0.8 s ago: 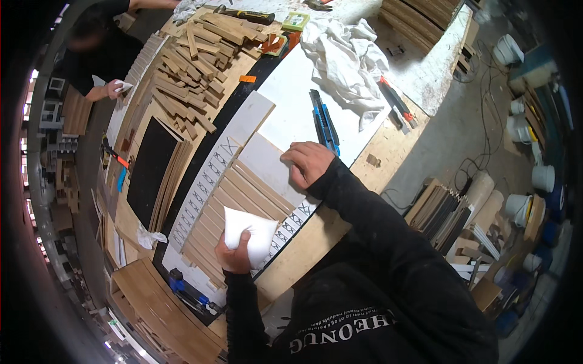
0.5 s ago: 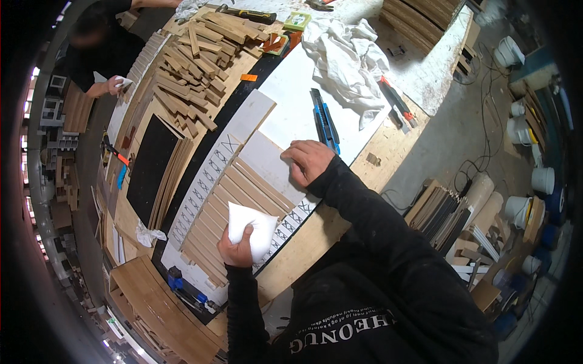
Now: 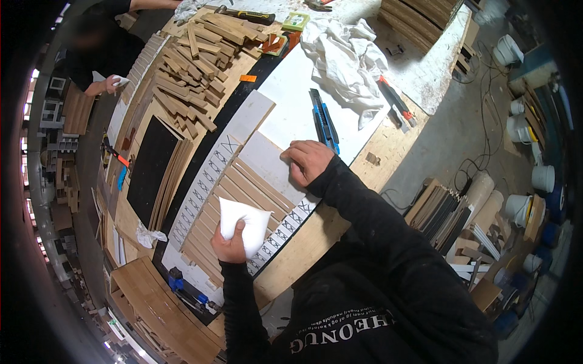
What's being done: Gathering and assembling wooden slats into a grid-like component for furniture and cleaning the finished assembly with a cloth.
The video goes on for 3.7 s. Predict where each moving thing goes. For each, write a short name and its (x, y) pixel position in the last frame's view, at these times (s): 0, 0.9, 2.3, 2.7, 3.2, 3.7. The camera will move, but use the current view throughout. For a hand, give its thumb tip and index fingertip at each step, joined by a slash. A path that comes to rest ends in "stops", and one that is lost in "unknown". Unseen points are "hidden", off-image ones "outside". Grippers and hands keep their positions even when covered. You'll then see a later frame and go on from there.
white plastic glue pouch: (244, 225) (211, 193) (240, 232) (220, 218) (200, 196) (229, 242)
left hand: (240, 220)/(235, 217) (206, 185)/(202, 183) (236, 228)/(232, 224) (216, 212)/(213, 210) (196, 188)/(191, 189) (220, 237)/(220, 233)

